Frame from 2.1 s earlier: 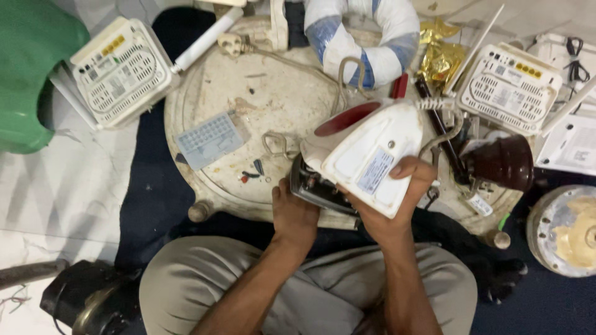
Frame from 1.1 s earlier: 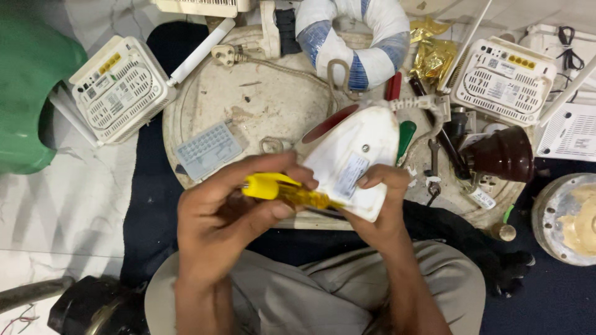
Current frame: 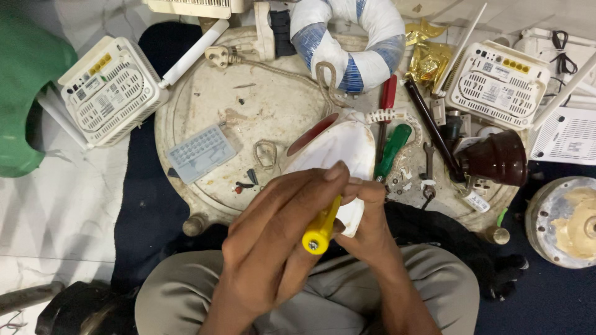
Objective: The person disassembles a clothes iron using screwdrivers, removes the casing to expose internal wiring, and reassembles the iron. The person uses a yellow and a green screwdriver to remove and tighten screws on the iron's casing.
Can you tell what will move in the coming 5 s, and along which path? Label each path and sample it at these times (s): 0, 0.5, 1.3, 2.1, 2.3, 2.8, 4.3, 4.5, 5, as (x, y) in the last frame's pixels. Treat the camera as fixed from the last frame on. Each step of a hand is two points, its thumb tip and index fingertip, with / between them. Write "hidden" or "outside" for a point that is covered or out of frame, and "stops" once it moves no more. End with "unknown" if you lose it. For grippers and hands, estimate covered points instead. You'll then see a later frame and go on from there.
white and red clothes iron: (335, 155) (330, 160) (332, 162) (319, 165) (325, 163) (341, 150) (347, 180) (364, 163) (350, 184)
yellow screwdriver: (323, 224) (331, 231) (328, 201) (323, 209) (335, 207) (372, 185) (391, 173) (377, 158) (388, 181)
left hand: (325, 223)/(328, 180) (346, 221)/(341, 194) (341, 235)/(333, 220) (369, 270)/(359, 235) (360, 241)/(339, 215) (393, 240)/(387, 217) (388, 184)/(380, 142) (382, 179)/(387, 136) (382, 187)/(389, 153)
right hand: (316, 220)/(347, 188) (315, 224)/(346, 200) (319, 216)/(350, 196) (319, 216)/(337, 190) (323, 219)/(351, 192) (343, 207)/(348, 183) (337, 213)/(353, 171) (346, 203)/(364, 181) (330, 213)/(350, 165)

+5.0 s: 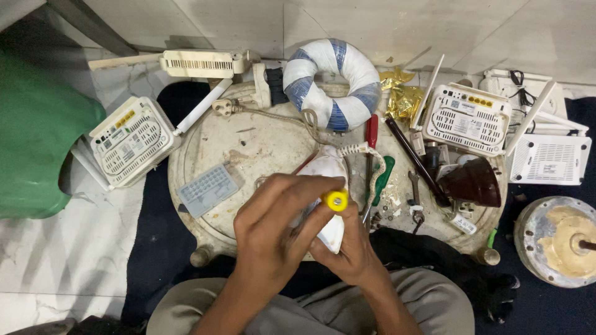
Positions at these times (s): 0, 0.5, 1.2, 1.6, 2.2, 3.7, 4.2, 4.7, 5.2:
white and red clothes iron: (329, 212) (341, 189) (344, 187) (331, 201) (326, 200) (330, 203) (330, 202) (327, 198) (325, 200)
yellow screwdriver: (336, 199) (322, 195) (320, 193) (330, 188) (334, 160) (329, 173) (337, 165) (327, 181) (325, 186)
left hand: (335, 205)/(333, 177) (327, 202)/(338, 166) (328, 200)/(331, 174) (333, 194)/(330, 161) (328, 188)/(325, 162) (334, 189)/(327, 165) (335, 188)/(326, 166) (333, 189)/(323, 168) (336, 188)/(320, 172)
right hand: (312, 240)/(327, 196) (323, 229)/(339, 205) (326, 224)/(343, 201) (314, 233)/(332, 202) (312, 238)/(330, 210) (313, 234)/(327, 199) (317, 230)/(334, 204) (316, 234)/(331, 199) (317, 233)/(333, 197)

